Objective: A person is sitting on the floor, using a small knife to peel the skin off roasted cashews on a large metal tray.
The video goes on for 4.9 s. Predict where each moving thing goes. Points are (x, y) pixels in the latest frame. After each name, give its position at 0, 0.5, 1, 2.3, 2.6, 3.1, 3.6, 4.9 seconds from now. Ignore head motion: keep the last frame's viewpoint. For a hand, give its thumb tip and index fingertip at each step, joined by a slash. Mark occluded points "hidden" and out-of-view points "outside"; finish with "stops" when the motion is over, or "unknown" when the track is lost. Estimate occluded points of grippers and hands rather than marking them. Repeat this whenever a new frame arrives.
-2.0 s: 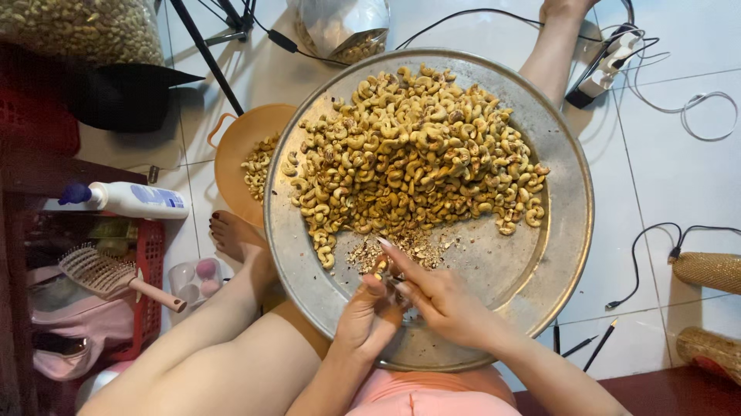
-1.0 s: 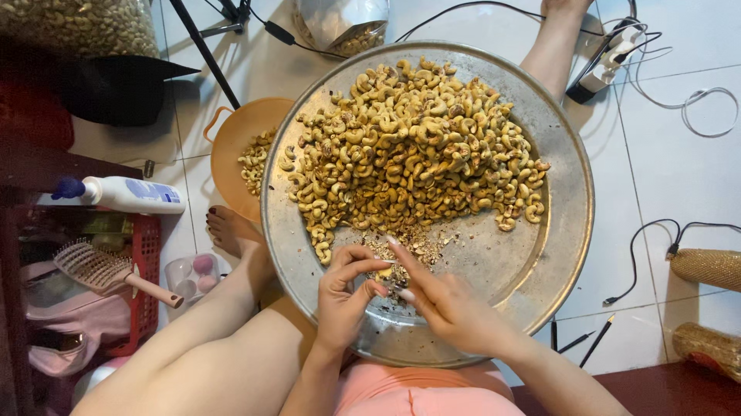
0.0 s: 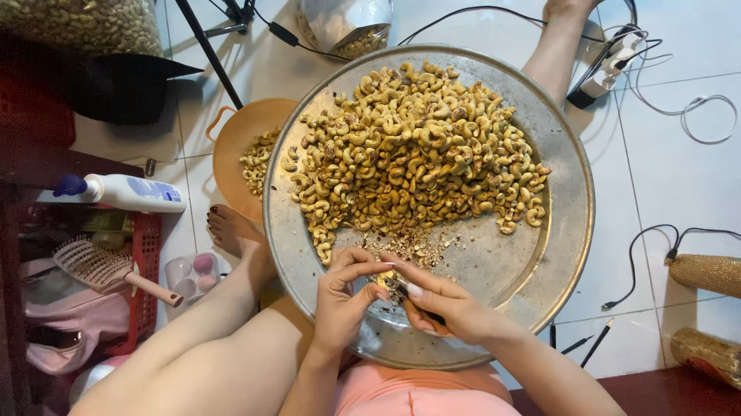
small knife: (412, 300) (413, 304) (414, 304) (415, 280) (401, 293) (400, 294) (397, 289) (395, 276)
cashew nut: (384, 278) (387, 282) (386, 280) (376, 272) (386, 281) (387, 283) (385, 276) (378, 256)
left hand: (392, 286)/(391, 265) (396, 291)/(393, 271) (397, 289)/(393, 271) (388, 284)/(377, 265) (392, 292)/(387, 273) (392, 292)/(387, 274) (394, 287)/(386, 268) (368, 259)/(387, 241)
right hand: (411, 291)/(387, 255) (412, 297)/(386, 272) (414, 296)/(387, 260) (425, 288)/(420, 233) (405, 301)/(389, 262) (403, 301)/(388, 262) (401, 299)/(394, 266) (395, 285)/(384, 248)

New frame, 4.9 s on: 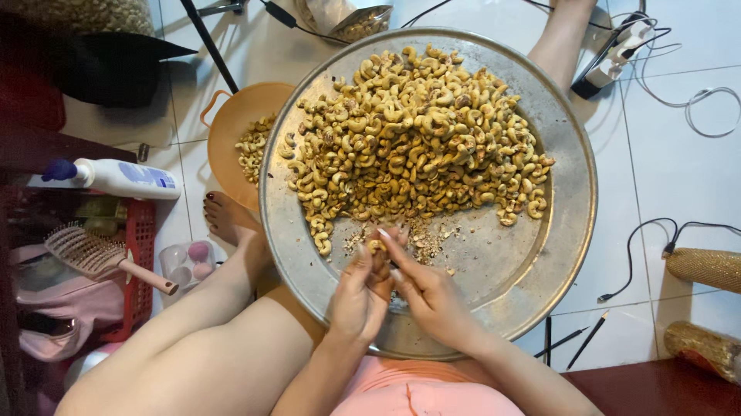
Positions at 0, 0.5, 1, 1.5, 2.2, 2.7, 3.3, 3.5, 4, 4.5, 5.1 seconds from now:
small knife: (393, 267) (385, 271) (382, 270) (386, 268) (383, 270) (385, 270) (386, 270) (387, 266) (402, 268) (390, 289) (385, 284)
cashew nut: (375, 246) (369, 252) (368, 252) (373, 251) (367, 251) (369, 254) (373, 255) (373, 257) (358, 248) (363, 267) (360, 268)
left hand: (365, 249)/(385, 230) (363, 259)/(384, 238) (360, 260)/(375, 234) (369, 261)/(380, 235) (365, 258)/(382, 236) (365, 262)/(379, 239) (371, 262)/(370, 240) (374, 264)/(371, 241) (352, 244)/(368, 237) (355, 269)/(374, 262) (352, 275)/(369, 262)
right hand: (392, 276)/(382, 238) (388, 279)/(378, 241) (385, 279)/(373, 239) (388, 279)/(380, 237) (389, 280)/(373, 239) (389, 283)/(377, 241) (391, 281)/(379, 239) (393, 274)/(377, 239) (408, 280)/(390, 241) (397, 295)/(380, 250) (390, 292)/(373, 247)

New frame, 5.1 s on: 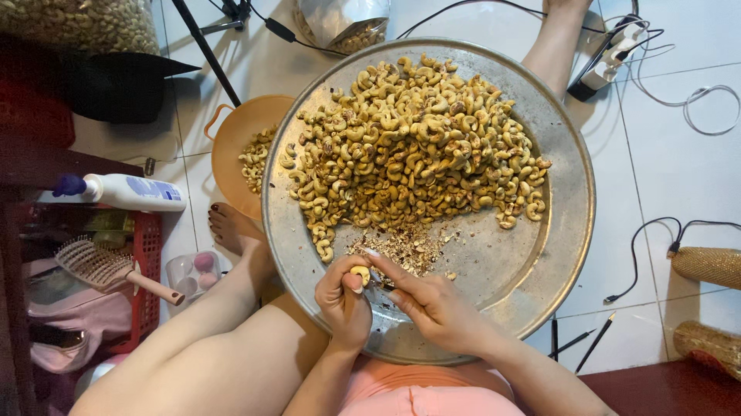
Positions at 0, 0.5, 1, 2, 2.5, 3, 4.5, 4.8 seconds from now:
small knife: (386, 289) (387, 290) (389, 291) (436, 256) (449, 237) (447, 239) (414, 272) (403, 277)
left hand: (353, 280)/(369, 267) (352, 281)/(376, 270) (361, 290)/(372, 270) (228, 166)/(201, 155) (327, 264)/(326, 259) unknown
right hand: (390, 297)/(373, 253) (394, 300)/(374, 260) (395, 300)/(372, 260) (437, 264)/(431, 215) (456, 248)/(448, 203) (453, 250)/(447, 204) (415, 280)/(406, 228) (401, 285)/(396, 230)

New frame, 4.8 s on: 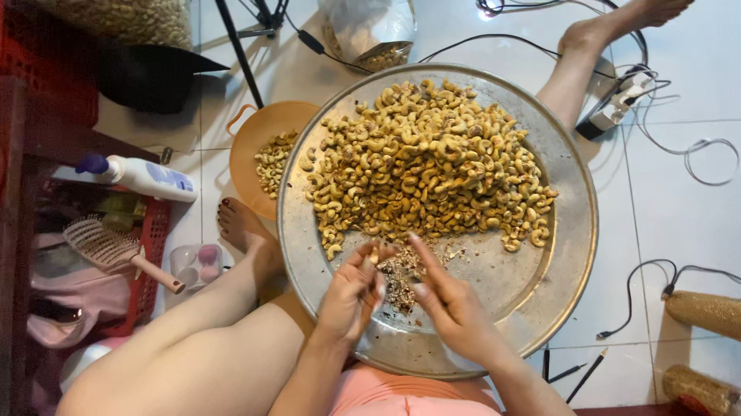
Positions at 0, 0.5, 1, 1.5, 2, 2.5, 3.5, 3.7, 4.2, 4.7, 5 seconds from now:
small knife: (416, 281) (426, 278) (426, 277) (406, 287) (399, 289) (402, 291) (413, 279) (406, 282) (435, 265) (429, 275) (422, 274)
cashew nut: (373, 259) (333, 250) (375, 254) (384, 271) (385, 275) (388, 275) (387, 272) (390, 275) hidden hidden hidden
left hand: (374, 260)/(380, 243) (337, 251)/(321, 243) (382, 261)/(371, 249) (380, 276)/(395, 263) (386, 274)/(394, 276) (387, 273)/(394, 284) (394, 280)/(396, 265) (394, 278)/(399, 266) (329, 238)/(320, 233) (358, 253)/(338, 238) (365, 248)/(357, 247)
right hand: (413, 288)/(413, 235) (426, 286)/(420, 239) (426, 284)/(420, 239) (407, 294)/(395, 251) (405, 294)/(393, 248) (406, 294)/(394, 246) (414, 288)/(419, 237) (408, 289)/(407, 243) (436, 275)/(445, 227) (430, 283)/(431, 235) (426, 284)/(425, 237)

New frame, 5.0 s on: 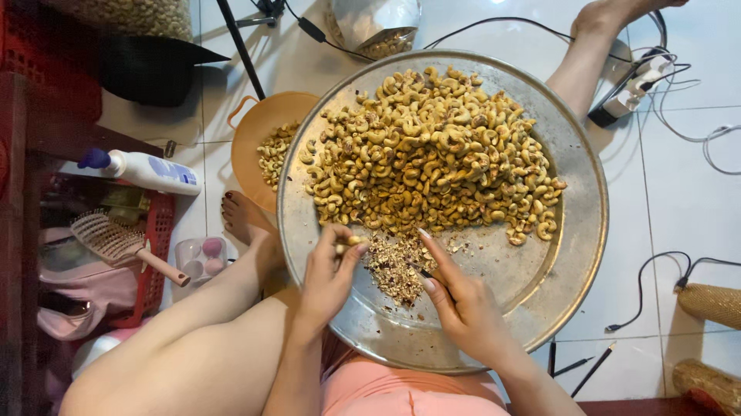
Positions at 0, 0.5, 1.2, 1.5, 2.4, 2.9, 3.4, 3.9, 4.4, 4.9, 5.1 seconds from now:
small knife: (421, 272) (419, 281) (403, 281) (400, 285) (419, 271) (395, 283) (397, 284) (406, 279) stops
cashew nut: (354, 240) (372, 264) (386, 274) (386, 271) (373, 283) hidden hidden hidden hidden hidden hidden
cashew nut: hidden hidden hidden hidden (379, 255) (385, 262) (388, 267) (388, 264) (389, 267) stops
left hand: (365, 245)/(356, 244) (365, 272)/(384, 256) (375, 277)/(395, 267) (371, 277)/(396, 265) (367, 252)/(394, 250) (377, 274)/(393, 257) (382, 281)/(394, 261) (383, 278)/(398, 259) (385, 276)/(399, 258) (393, 275)/(403, 270) (394, 275)/(403, 278)
right hand: (426, 282)/(425, 234) (420, 285)/(409, 239) (407, 290)/(401, 247) (406, 292)/(392, 248) (423, 278)/(410, 234) (401, 287)/(392, 242) (403, 288)/(392, 243) (408, 287)/(416, 243) (409, 290)/(399, 242) (413, 292)/(399, 248) (417, 288)/(401, 248)

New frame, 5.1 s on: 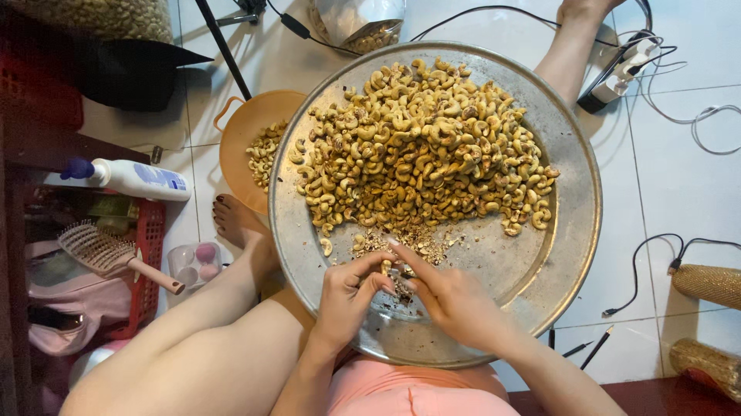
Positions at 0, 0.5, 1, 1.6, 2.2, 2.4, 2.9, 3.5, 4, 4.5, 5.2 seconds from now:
small knife: (405, 276) hidden hidden (401, 271) (389, 261) (391, 262) (397, 269) stops
cashew nut: (386, 267) (325, 250) hidden hidden hidden hidden hidden hidden hidden hidden hidden
cashew nut: hidden hidden (364, 241) (380, 244) (377, 247) (380, 248) (388, 255) stops
left hand: (389, 273)/(398, 275) (321, 239)/(340, 246) (358, 243)/(358, 236) (376, 255)/(378, 237) (372, 253)/(379, 237) (376, 257)/(379, 235) (390, 262)/(391, 252) (386, 265)/(386, 256) (388, 262)/(387, 254) (390, 264)/(387, 253) (389, 264)/(387, 260)
right hand: (412, 284)/(394, 245) (429, 274)/(415, 244) (426, 281)/(409, 249) (403, 281)/(389, 243) (402, 280)/(387, 243) (403, 280)/(387, 243) (405, 280)/(391, 238) (407, 277)/(392, 239) (412, 283)/(392, 242) (412, 280)/(391, 241) (407, 280)/(393, 241)

